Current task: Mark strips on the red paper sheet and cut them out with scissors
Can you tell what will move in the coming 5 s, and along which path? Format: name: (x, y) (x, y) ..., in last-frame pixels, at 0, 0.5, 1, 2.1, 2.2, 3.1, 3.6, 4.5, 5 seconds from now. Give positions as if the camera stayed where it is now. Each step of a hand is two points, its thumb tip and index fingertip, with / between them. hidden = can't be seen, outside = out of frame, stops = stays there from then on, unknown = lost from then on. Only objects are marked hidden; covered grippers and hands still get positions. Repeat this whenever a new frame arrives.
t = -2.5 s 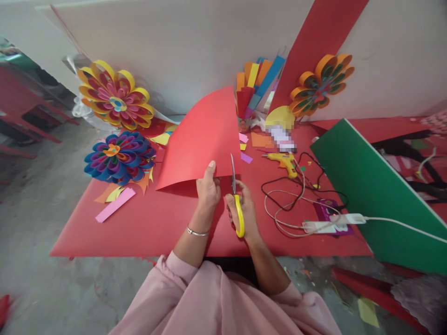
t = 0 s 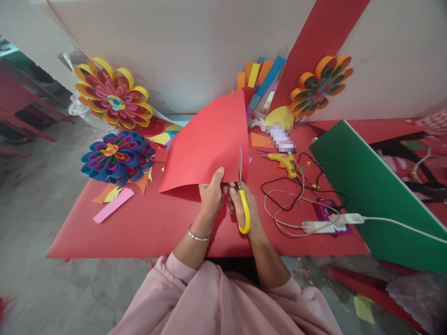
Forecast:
red paper sheet: (211, 144) (210, 146) hidden (208, 145) (208, 145) (203, 149) (203, 149) (202, 148) (209, 145)
yellow-handled scissors: (242, 193) (241, 193) (241, 192) (240, 192) (240, 191) (238, 191) (239, 192) (252, 228) (255, 221)

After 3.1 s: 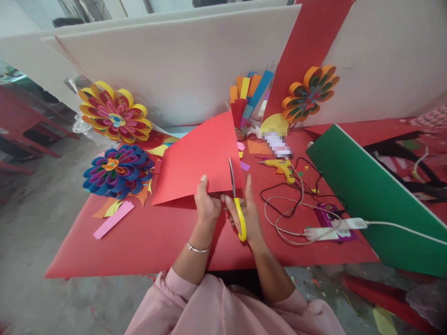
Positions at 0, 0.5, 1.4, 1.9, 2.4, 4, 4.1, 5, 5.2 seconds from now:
red paper sheet: (200, 160) (200, 161) (197, 160) (204, 157) (198, 158) (189, 177) (190, 177) (184, 172) (188, 167)
yellow-handled scissors: (237, 200) (238, 201) (252, 238) (253, 231) (245, 233) (234, 213) stops
left hand: (207, 172)/(213, 179) (208, 174)/(211, 178) (199, 181)/(200, 180) (193, 186)/(199, 181) (184, 187)/(196, 178) (190, 197)/(197, 193) (191, 198)/(193, 192) (194, 198)/(187, 188) (196, 200)/(186, 193)
right hand: (224, 201)/(248, 179) (226, 201)/(247, 180) (238, 238)/(240, 212) (243, 233)/(235, 233) (231, 235)/(226, 216) (219, 220)/(220, 214) (217, 218)/(219, 214) (218, 214)/(218, 212) (217, 214)/(220, 209)

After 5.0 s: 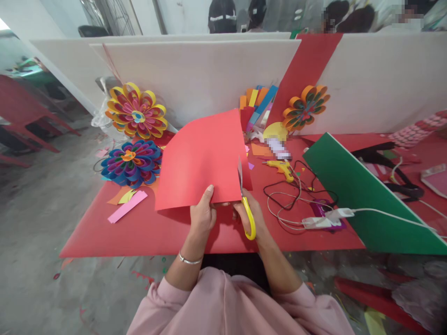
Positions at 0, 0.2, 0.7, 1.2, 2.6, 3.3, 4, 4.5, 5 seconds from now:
red paper sheet: (203, 162) (208, 156) (192, 157) (193, 157) (193, 157) (197, 156) (191, 160) stops
left hand: (211, 184)/(203, 177) (214, 184)/(203, 179) (214, 186)/(206, 183) (213, 188)/(206, 182) (213, 188)/(206, 184) (212, 186)/(205, 184) stops
right hand: (231, 198)/(230, 199) (230, 198)/(232, 196) (232, 197)/(232, 196) (231, 197)/(233, 200) (233, 201)/(236, 205) (230, 201)/(232, 196) (230, 200)/(234, 197) (232, 199)/(233, 198) (232, 200)/(230, 196)

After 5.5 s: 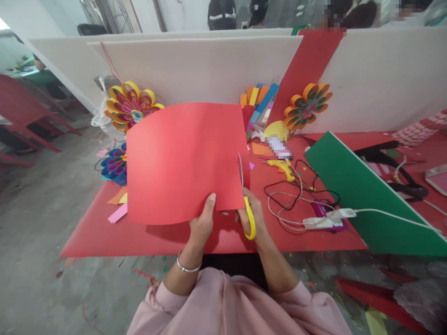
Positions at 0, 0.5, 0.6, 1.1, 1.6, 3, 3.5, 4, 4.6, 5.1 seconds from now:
red paper sheet: (188, 162) (189, 162) (189, 162) (191, 163) (192, 164) (191, 188) (208, 185) (210, 188) (209, 186) (217, 181)
yellow-handled scissors: (245, 197) (245, 197) (245, 197) (246, 194) (245, 193) (237, 192) (249, 194) (254, 199) (260, 206) (255, 188)
left hand: (213, 192)/(205, 188) (213, 192)/(205, 187) (212, 193)/(205, 187) (214, 196)/(207, 191) (214, 196)/(206, 192) (202, 157)/(204, 158) (234, 149)/(221, 146) (243, 147)/(229, 139) (241, 139)/(236, 140) (229, 143)/(228, 149)

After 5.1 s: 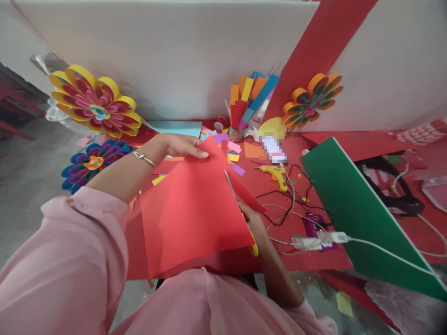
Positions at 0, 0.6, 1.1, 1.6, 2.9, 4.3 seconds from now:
red paper sheet: (196, 207) (205, 187) (203, 185) (202, 188) (198, 209) (192, 222)
yellow-handled scissors: (241, 212) (241, 193) (242, 190) (242, 196) (254, 230) (250, 244)
left hand: (211, 160)/(212, 162) (227, 148)/(215, 147) (225, 146)/(212, 146) (229, 143)/(219, 149) (234, 153)/(225, 158) (224, 166)/(219, 165)
right hand: (228, 213)/(221, 206) (233, 194)/(226, 192) (230, 195)/(226, 194) (236, 200)/(231, 201) (242, 235)/(236, 222) (231, 245)/(225, 235)

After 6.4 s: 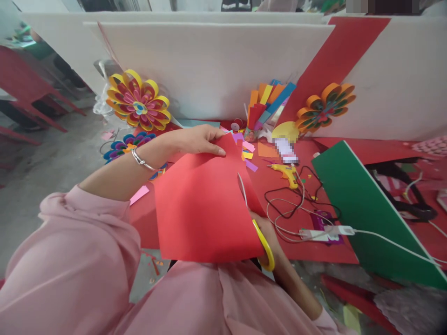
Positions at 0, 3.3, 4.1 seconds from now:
red paper sheet: (206, 205) (207, 186) (207, 186)

